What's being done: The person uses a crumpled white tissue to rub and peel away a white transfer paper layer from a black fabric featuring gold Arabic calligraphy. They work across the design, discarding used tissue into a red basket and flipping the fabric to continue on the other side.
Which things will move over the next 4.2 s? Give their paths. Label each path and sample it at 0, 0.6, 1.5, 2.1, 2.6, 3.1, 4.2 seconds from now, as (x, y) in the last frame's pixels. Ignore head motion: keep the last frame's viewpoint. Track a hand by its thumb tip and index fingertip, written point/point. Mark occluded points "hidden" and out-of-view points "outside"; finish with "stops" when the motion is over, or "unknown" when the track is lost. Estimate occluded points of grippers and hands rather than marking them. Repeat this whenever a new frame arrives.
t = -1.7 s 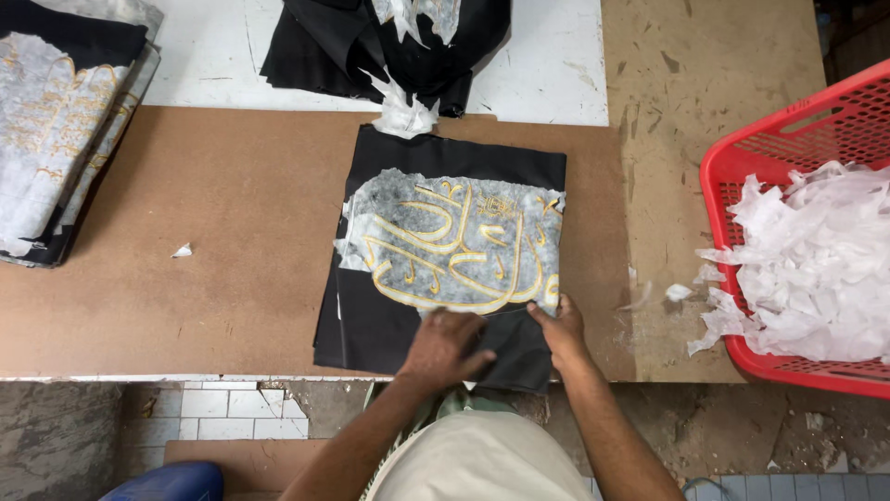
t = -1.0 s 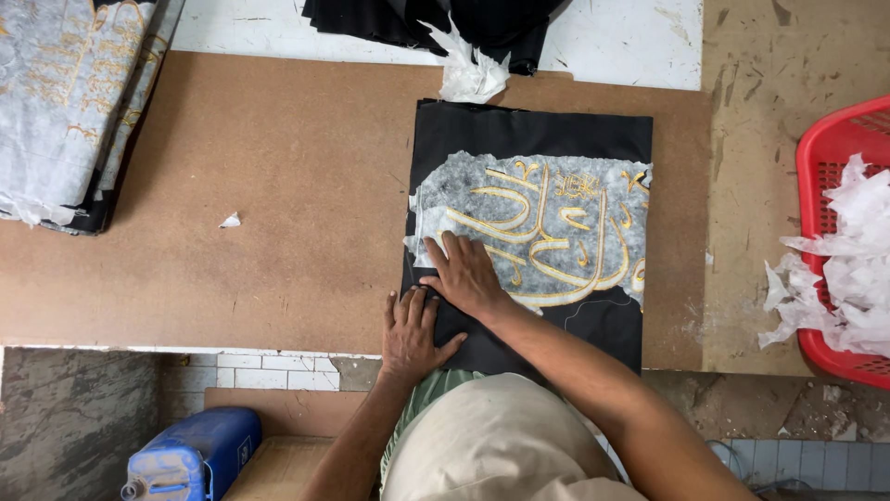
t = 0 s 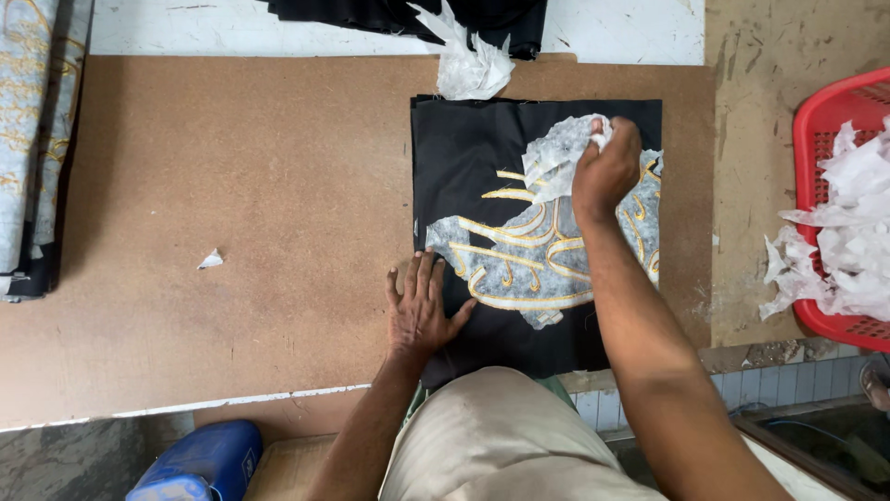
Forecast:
crumpled wad of white paper: (573, 143) (515, 178) (683, 154) (739, 174) (568, 198) (679, 165) (777, 189)
left hand: (472, 301)/(437, 260) (474, 303)/(419, 254) (513, 246)/(474, 184) stops
right hand: (583, 134)/(603, 114) (523, 170)/(520, 163) (660, 145)/(693, 112) (767, 131)/(777, 140) (556, 206)/(562, 173) (703, 137)/(695, 135) (774, 167)/(794, 167)

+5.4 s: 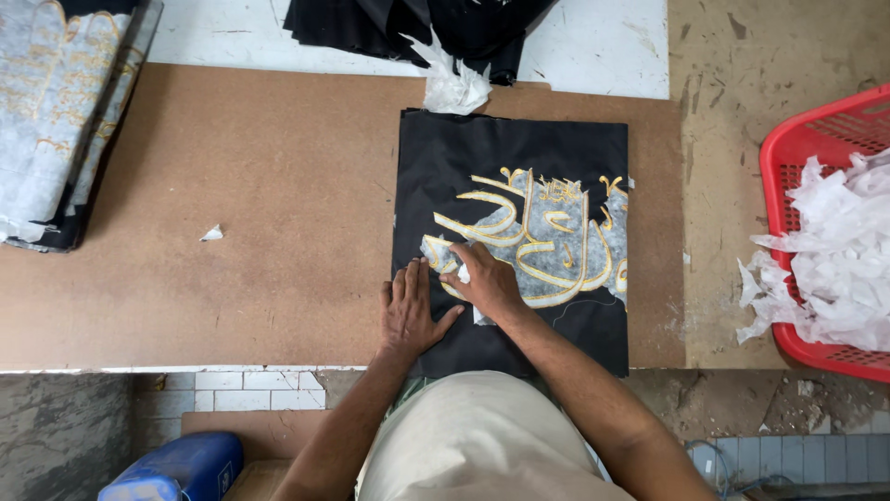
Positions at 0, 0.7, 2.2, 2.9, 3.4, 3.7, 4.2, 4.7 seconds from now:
crumpled wad of white paper: (463, 273) (492, 236) (473, 283) (617, 269) (560, 262) (559, 285) (585, 283) (514, 305)
left hand: (464, 311)/(419, 259) (460, 310)/(410, 258) (476, 315)/(438, 249) (478, 315)/(438, 248) (493, 321)/(456, 251) stops
right hand: (441, 279)/(452, 245) (472, 235)/(485, 225) (456, 286)/(466, 271) (597, 257)/(609, 256) (560, 257)/(566, 261) (546, 278)/(554, 265) (575, 277)/(575, 274) (506, 302)/(508, 296)

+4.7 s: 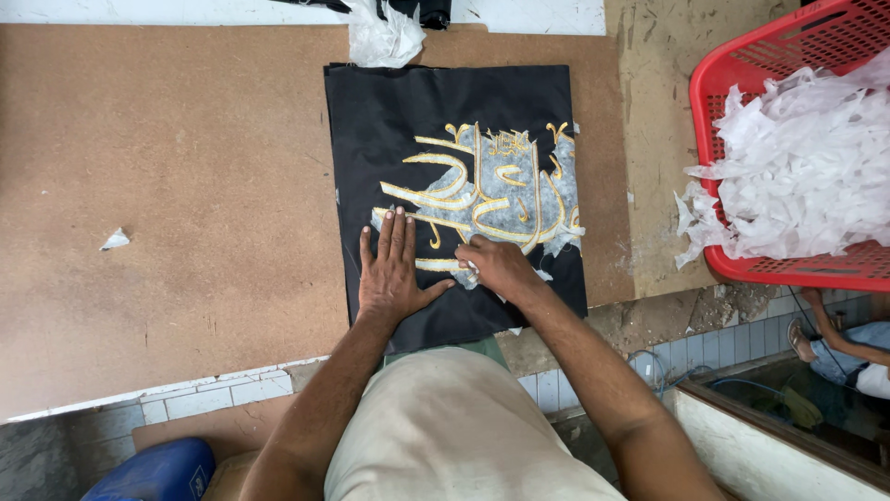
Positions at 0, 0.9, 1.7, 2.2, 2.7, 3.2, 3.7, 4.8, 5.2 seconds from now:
crumpled wad of white paper: (471, 266) (542, 242) (559, 248) (570, 252) hidden hidden hidden hidden hidden
left hand: (454, 286)/(407, 219) (455, 286)/(407, 219) (455, 312)/(424, 244) (456, 311)/(426, 242) (457, 301)/(432, 241) (452, 272)/(428, 241) (451, 272)/(428, 242) (451, 270)/(421, 244) (450, 272)/(422, 246)
right hand: (464, 264)/(465, 257) (527, 232)/(544, 227) (459, 281)/(472, 278) (571, 235)/(580, 235) (860, 170)/outside (570, 252)/(575, 229) (689, 218)/(712, 194) (797, 131)/(809, 121) (698, 205)/(710, 196)

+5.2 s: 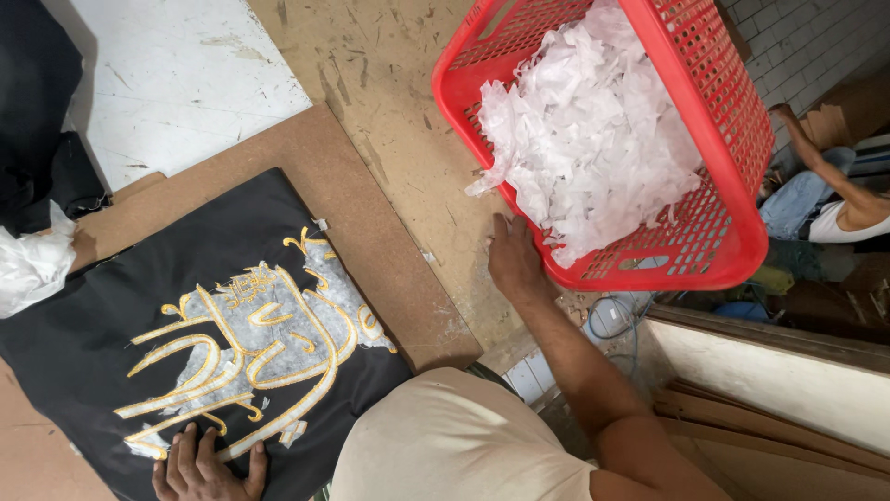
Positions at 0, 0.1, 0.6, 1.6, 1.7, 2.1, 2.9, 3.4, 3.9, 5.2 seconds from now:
crumpled wad of white paper: hidden hidden hidden (203, 292) (207, 297) (226, 316) (260, 352) (258, 320) hidden (284, 325)
left hand: (259, 435)/(210, 428) (258, 435)/(209, 428) (245, 444)/(195, 434) (205, 418)/(120, 393) (207, 417)/(125, 391) (209, 419)/(130, 390) unknown
right hand: (492, 233)/(499, 219) (488, 232)/(491, 225) (547, 131)/(557, 114) (185, 302)/(197, 305) (184, 328)/(192, 325) (178, 423)/(171, 416) (248, 354)/(251, 342) (251, 312)/(264, 315) (248, 387)/(259, 368) (272, 344)/(280, 344)

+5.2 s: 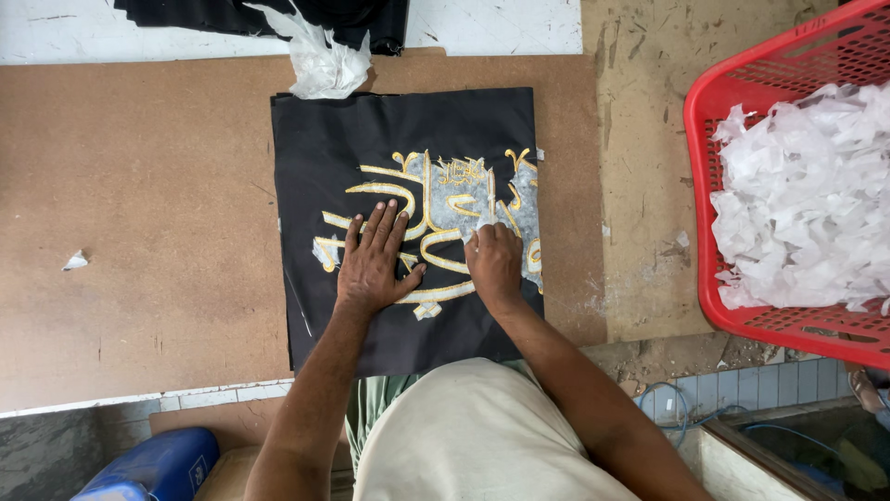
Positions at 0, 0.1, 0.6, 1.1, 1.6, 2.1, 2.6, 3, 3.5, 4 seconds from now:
crumpled wad of white paper: (484, 221) (485, 227) (548, 211) (508, 250) (512, 220) (511, 231) (538, 219) (464, 238) (476, 196) (490, 146)
left hand: (423, 266)/(402, 212) (422, 266)/(402, 212) (423, 267)/(403, 213) (423, 267)/(404, 214) (423, 266)/(403, 213) (422, 267)/(402, 214) (436, 259)/(402, 212) (457, 256)/(406, 208) stops
right hand: (465, 231)/(473, 235) (452, 241)/(475, 234) (524, 222)/(536, 220) (498, 255)/(506, 248) (506, 227)/(516, 196) (510, 227)/(511, 217) (539, 224)/(538, 211) (461, 244)/(460, 223) (440, 215)/(447, 181) (484, 140)/(491, 139)

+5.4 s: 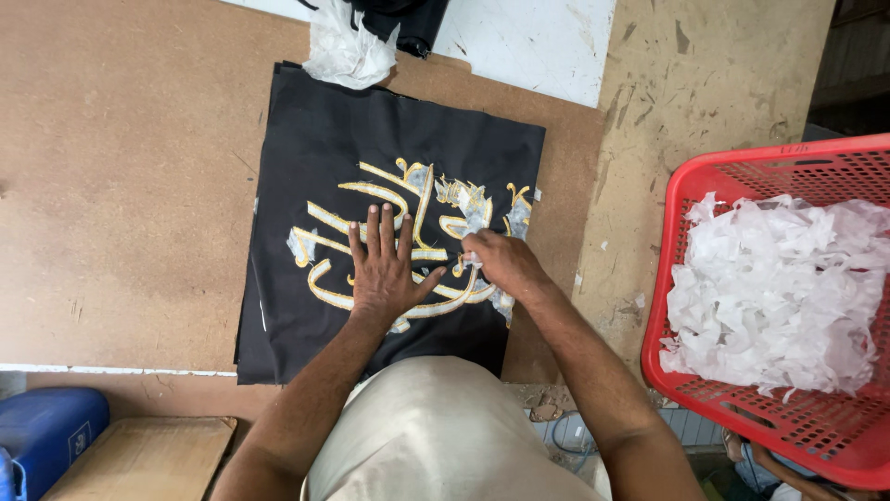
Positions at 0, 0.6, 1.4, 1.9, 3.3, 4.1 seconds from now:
crumpled wad of white paper: (470, 259) (476, 236) (483, 198) (531, 251) (569, 215) hidden
left hand: (443, 271)/(404, 215) (443, 272)/(404, 216) (444, 271)/(403, 216) (444, 270)/(408, 217) (483, 279)/(472, 223) (464, 277)/(462, 244)
right hand: (477, 247)/(471, 243) (479, 232)/(466, 218) (490, 191)/(500, 172) (521, 240)/(532, 212) (565, 197)/(581, 196) (706, 310)/(752, 304)

